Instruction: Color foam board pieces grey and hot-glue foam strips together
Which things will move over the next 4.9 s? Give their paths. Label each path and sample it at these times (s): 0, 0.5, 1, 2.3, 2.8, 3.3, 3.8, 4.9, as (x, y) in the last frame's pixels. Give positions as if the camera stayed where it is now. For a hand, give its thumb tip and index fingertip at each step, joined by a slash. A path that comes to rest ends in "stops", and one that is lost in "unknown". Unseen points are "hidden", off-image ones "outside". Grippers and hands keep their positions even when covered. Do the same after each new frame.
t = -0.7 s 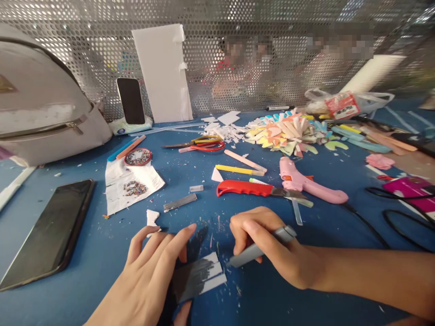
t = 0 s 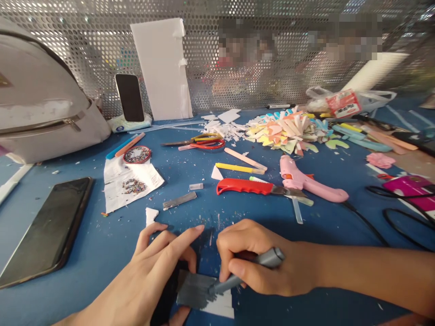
grey marker pen: (246, 271) (249, 272) (244, 273) (244, 279) (250, 279) (251, 275) (251, 270) (251, 271)
right hand: (228, 267)/(238, 287) (222, 265)/(235, 293) (223, 275)/(233, 295) (221, 290)/(231, 301) (219, 273)/(237, 304) (221, 259)/(241, 301) (219, 255)/(241, 293) (221, 254)/(243, 297)

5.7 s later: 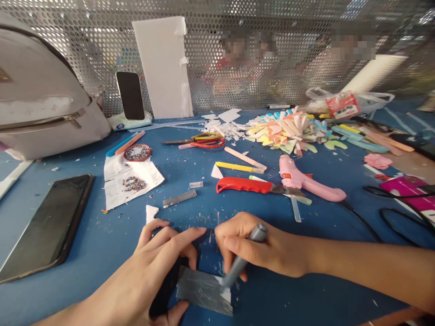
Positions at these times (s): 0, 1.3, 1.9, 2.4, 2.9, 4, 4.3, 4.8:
grey marker pen: (244, 257) (242, 248) (249, 254) (246, 250) (245, 247) (248, 250) (245, 249) (244, 249)
right hand: (221, 244)/(237, 281) (221, 234)/(237, 273) (221, 230)/(241, 271) (221, 225)/(238, 265) (221, 227)/(241, 267) (221, 227)/(242, 267) (221, 228)/(241, 268) (223, 229)/(238, 267)

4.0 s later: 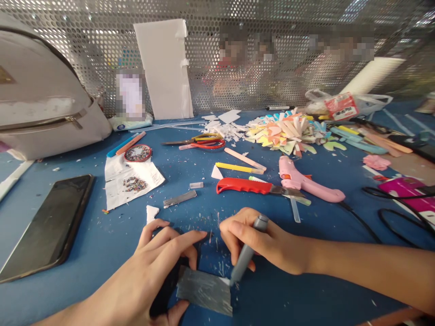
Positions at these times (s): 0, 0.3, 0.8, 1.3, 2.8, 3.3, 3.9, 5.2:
right hand: (222, 227)/(242, 267) (222, 228)/(241, 268) (223, 229)/(238, 266) (222, 228)/(239, 266) (224, 222)/(246, 265) (223, 227)/(246, 268) (225, 220)/(246, 265) (225, 217)/(246, 262)

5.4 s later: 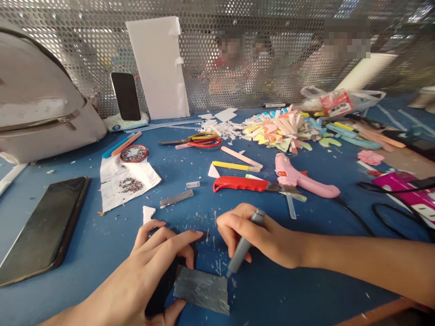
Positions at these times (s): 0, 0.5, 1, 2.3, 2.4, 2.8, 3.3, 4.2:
grey marker pen: (246, 244) (245, 251) (246, 260) (247, 269) (248, 268) (249, 266) (250, 269) (240, 248)
right hand: (219, 215)/(242, 260) (220, 234)/(238, 271) (221, 242)/(237, 279) (220, 267)/(238, 287) (220, 262)/(238, 288) (219, 255)/(240, 284) (220, 255)/(239, 283) (220, 238)/(234, 267)

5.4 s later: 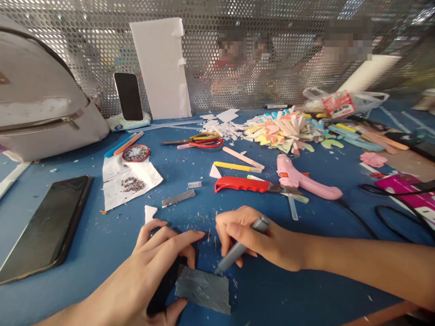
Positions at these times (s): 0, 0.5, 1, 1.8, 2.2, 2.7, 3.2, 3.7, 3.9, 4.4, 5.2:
grey marker pen: (242, 245) (243, 244) (243, 244) (248, 244) (238, 244) (240, 255) (240, 259) (229, 251) (236, 256) (231, 248) (240, 250)
grey-colored rectangular foam board piece: (202, 289) (202, 289) (202, 289) (202, 289) (199, 272) stops
left hand: (172, 281)/(202, 237) (171, 282)/(202, 237) (172, 281)/(201, 237) (172, 280)/(202, 237) (168, 268)/(195, 229) stops
right hand: (222, 228)/(237, 265) (221, 222)/(240, 263) (222, 226)/(239, 264) (222, 217)/(244, 260) (216, 230)/(226, 248) (215, 247)/(230, 267) (215, 250)/(231, 268) (215, 263)/(227, 269) (216, 262)/(228, 269) (215, 252)/(228, 262) (215, 234)/(228, 261)

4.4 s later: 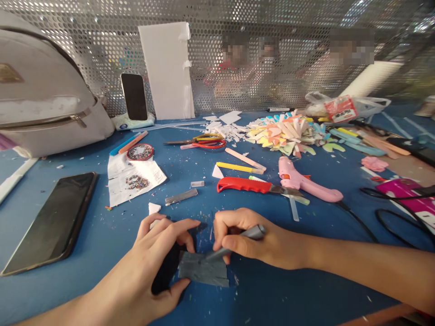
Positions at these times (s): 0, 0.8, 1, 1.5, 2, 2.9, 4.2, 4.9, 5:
grey marker pen: (235, 244) (243, 247) (244, 247) (241, 240) (240, 240) (249, 239) (233, 248) (232, 241) (240, 254)
right hand: (219, 247)/(230, 259) (219, 230)/(231, 258) (219, 228)/(233, 258) (220, 222)/(231, 255) (222, 222)/(233, 255) (231, 214)/(239, 250) (214, 246)/(223, 260) (216, 231)/(226, 253) (215, 233)/(228, 260)

